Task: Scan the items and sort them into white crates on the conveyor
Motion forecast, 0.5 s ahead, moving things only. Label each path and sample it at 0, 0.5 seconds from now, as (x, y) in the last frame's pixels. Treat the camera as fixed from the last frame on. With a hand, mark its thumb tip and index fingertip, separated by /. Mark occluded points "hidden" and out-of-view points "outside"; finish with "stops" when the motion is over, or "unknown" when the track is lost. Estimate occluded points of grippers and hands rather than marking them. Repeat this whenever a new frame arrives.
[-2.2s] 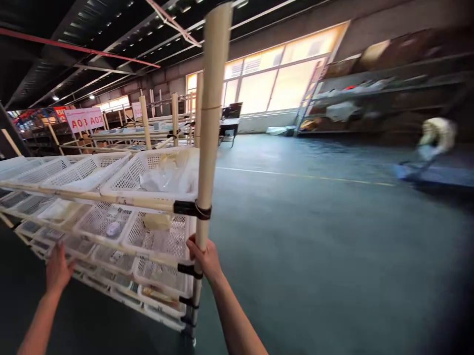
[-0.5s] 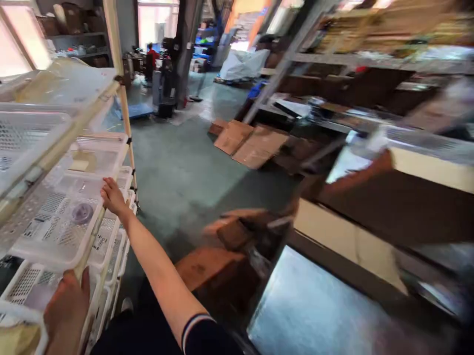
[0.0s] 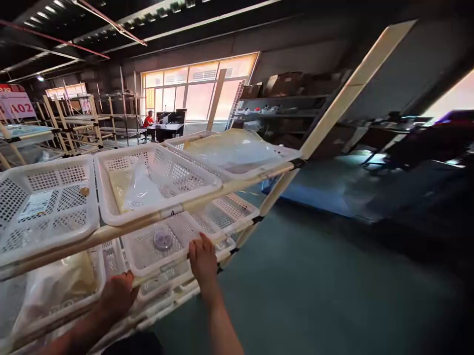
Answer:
wheeled pipe rack with white baskets: (141, 232) (148, 202)
right hand: (193, 242)/(189, 246) (169, 224)/(173, 220)

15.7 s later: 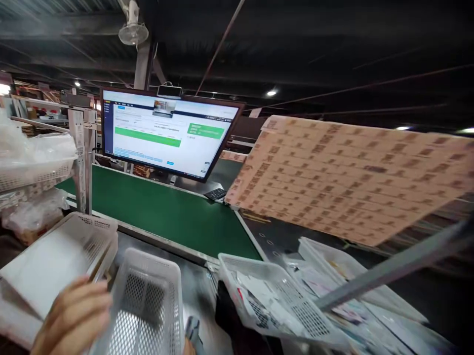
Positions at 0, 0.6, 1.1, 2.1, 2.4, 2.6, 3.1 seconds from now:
flat white parcel: (52, 268) (52, 268) (61, 270) (98, 271) stops
gray handheld barcode scanner: hidden (178, 331) (178, 331) (186, 328) (189, 321) (187, 317) (174, 347)
small clear plastic packet: hidden hidden hidden (54, 291) (52, 295) (57, 298) (143, 275)

